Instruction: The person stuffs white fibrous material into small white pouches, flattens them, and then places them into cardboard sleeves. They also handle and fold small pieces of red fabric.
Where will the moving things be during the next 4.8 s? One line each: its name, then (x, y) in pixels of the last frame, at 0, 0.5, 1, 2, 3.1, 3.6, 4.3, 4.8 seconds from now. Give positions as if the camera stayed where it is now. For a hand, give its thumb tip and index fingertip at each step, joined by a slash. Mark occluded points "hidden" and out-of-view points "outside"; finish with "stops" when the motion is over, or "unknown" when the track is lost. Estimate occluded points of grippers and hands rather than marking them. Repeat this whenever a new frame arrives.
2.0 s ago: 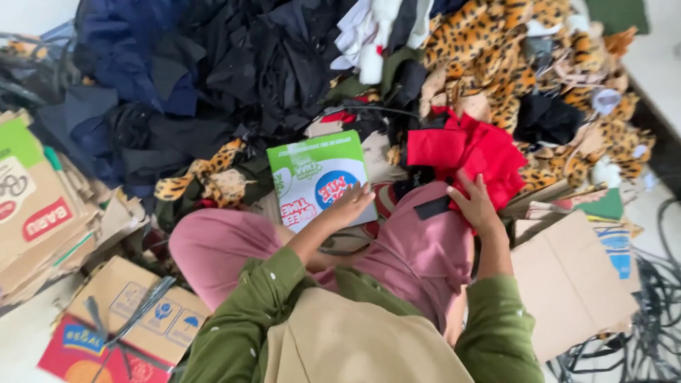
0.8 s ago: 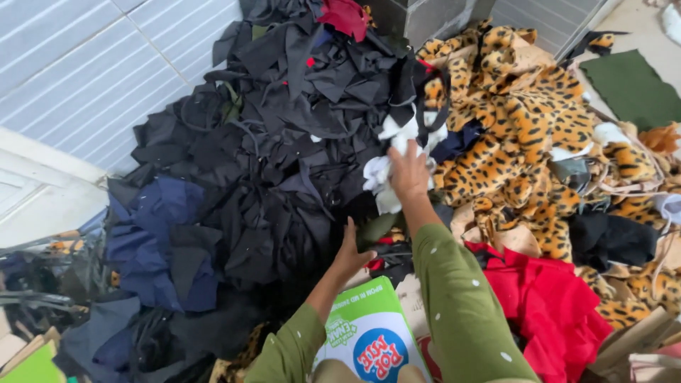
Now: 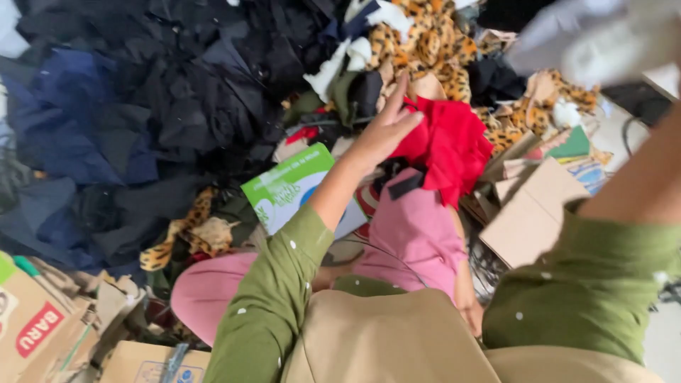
bundle of white and black fabric scraps: (465, 103) (513, 207) (483, 194) stops
wide white batting piece: hidden hidden (502, 182) (391, 207) (295, 200) (292, 195) (190, 229) (254, 212)
narrow white batting piece: hidden hidden hidden hidden (178, 260) (179, 277) stops
long white batting piece: hidden (556, 180) (531, 197) stops
left hand: (423, 109)/(407, 70) (442, 220)/(441, 206) (413, 207)/(414, 189) (361, 199)/(364, 183) (248, 212)/(248, 207) (273, 214)/(275, 204) (196, 221)/(201, 210) (260, 205)/(263, 194)

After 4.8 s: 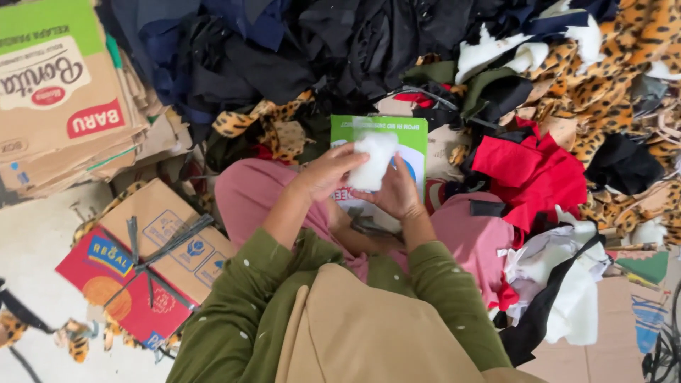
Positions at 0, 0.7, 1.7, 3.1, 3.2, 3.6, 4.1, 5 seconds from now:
wide white batting piece: (372, 160) (398, 156) (390, 145) (375, 130) stops
narrow white batting piece: (355, 192) (355, 192) (355, 192) (360, 157) (360, 152) (352, 200) (350, 171) (340, 159)
left hand: (372, 156)/(373, 146) (357, 156)/(356, 148) (346, 146)/(344, 131) (346, 153)/(341, 141) (348, 153)/(342, 136) (364, 204)/(372, 180) (349, 179)/(363, 174) (327, 139)/(327, 129)
right hand: (394, 147)/(367, 150) (417, 156)/(427, 148) (426, 150)/(439, 145) (371, 135)/(375, 119) (372, 133)/(374, 114) (369, 163)/(362, 154) (364, 146)/(360, 137) (345, 192)/(341, 186)

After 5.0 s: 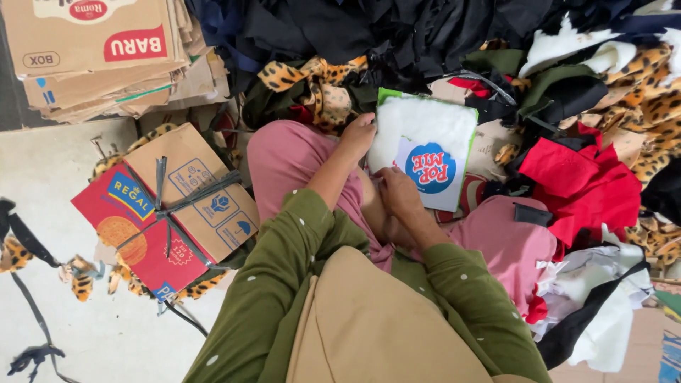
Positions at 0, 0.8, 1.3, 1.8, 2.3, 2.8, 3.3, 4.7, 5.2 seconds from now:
narrow white batting piece: (384, 147) (379, 167) stops
long white batting piece: (609, 332) (609, 332) (609, 332) (624, 348) outside (464, 179) (426, 168) (472, 207) (426, 195)
left hand: (373, 124)/(372, 113) (394, 174)/(405, 143) (522, 258)/(548, 240) (500, 233)/(516, 213) (449, 190)/(457, 171) (455, 166)/(447, 158) (431, 144)/(428, 138) (438, 231)/(447, 198) (403, 218)/(402, 197)
right hand: (381, 181)/(377, 175) (403, 172)/(400, 160) (629, 338)/(640, 335) (633, 323)/(649, 317) outside (481, 163)/(487, 158) (424, 227)/(424, 208) (500, 195)/(489, 186) (444, 150)/(436, 133)

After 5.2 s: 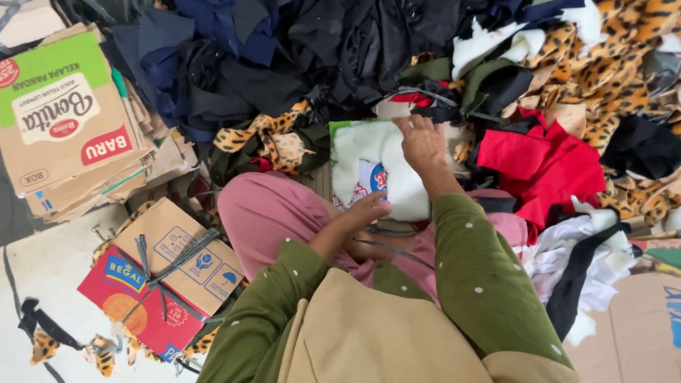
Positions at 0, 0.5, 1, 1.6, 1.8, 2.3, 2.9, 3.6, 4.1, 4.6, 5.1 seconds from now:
long white batting piece: (408, 183) (432, 162) stops
small white batting piece: hidden (584, 328) (584, 328) (594, 333) (665, 322) (439, 207) (424, 179) (409, 203) (420, 194) stops
black plastic strap: (399, 250) (399, 250) (399, 250) (399, 250) (399, 250) (399, 250) (399, 250) (407, 247) (408, 235) (498, 241) (498, 241)
left hand: (389, 210)/(386, 191) (387, 217)/(400, 193) (400, 224)/(409, 194) (525, 261)/(552, 240) (529, 248)/(544, 228) (432, 196)/(431, 188) (392, 190)/(387, 174) (416, 264)/(420, 262) (391, 206)/(400, 197) (517, 216)/(526, 198) (556, 259)/(566, 249)
right hand: (409, 136)/(397, 122) (399, 194)/(396, 168) (448, 195)/(448, 180) (601, 322)/(611, 329) outside (433, 222)/(434, 221) (422, 181)/(429, 179) (403, 204)/(417, 201) (421, 243)/(413, 239) (582, 263)/(587, 253) (578, 306)/(586, 314)

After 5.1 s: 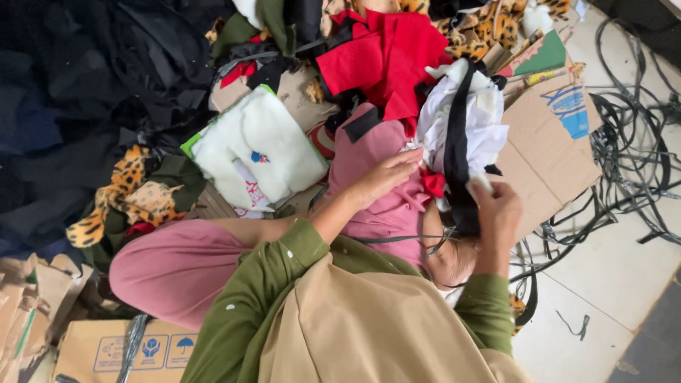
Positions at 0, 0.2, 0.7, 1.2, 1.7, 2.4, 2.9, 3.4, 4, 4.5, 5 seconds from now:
small white batting piece: (480, 185) (510, 156) (283, 186) (232, 176) (243, 206) hidden hidden hidden hidden hidden hidden
white batting scrap: hidden hidden hidden hidden hidden hidden hidden (524, 105) (375, 156) (280, 205) (273, 195)
left hand: (417, 165)/(425, 147) (387, 161)/(397, 147) (283, 191)/(276, 168) (233, 201)/(224, 186) (230, 197)/(218, 184) (281, 206)/(272, 192) (296, 204)/(288, 176) (443, 166)/(462, 133) (359, 163)/(358, 147) (275, 218)/(261, 189) (261, 206)/(251, 185)
right hand: (471, 183)/(483, 185) (510, 153)/(523, 152) (280, 162)/(298, 167) (246, 157)/(239, 152) (264, 203)/(258, 200) (280, 207)/(254, 182) (301, 192)/(274, 172) (524, 111)/(548, 91) (365, 184)/(360, 180) (266, 176)/(259, 178) (278, 192)/(284, 170)

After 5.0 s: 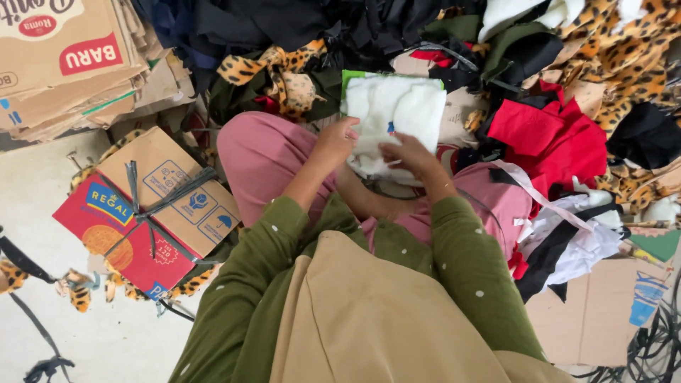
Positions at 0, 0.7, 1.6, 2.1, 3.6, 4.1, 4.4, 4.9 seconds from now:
pale pink fabric strip: (541, 198) (541, 198) (541, 210) (478, 167) (395, 136) (374, 138) stops
ragged white batting scrap: hidden hidden hidden (605, 213) (605, 213) (576, 231) (571, 228) (465, 153)
left hand: (355, 143)/(360, 121) (353, 143)/(363, 126) (513, 211)/(533, 196) (496, 179)/(497, 169) (416, 162)/(413, 140) (519, 248)/(544, 225) (506, 222)/(522, 197) (440, 160)/(446, 129)
right hand: (379, 144)/(390, 134) (381, 159)/(390, 130) (564, 233)/(597, 224) (501, 166)/(508, 154) (392, 160)/(393, 135) (565, 235)/(584, 233) (555, 237)/(570, 234) (466, 147)/(471, 134)

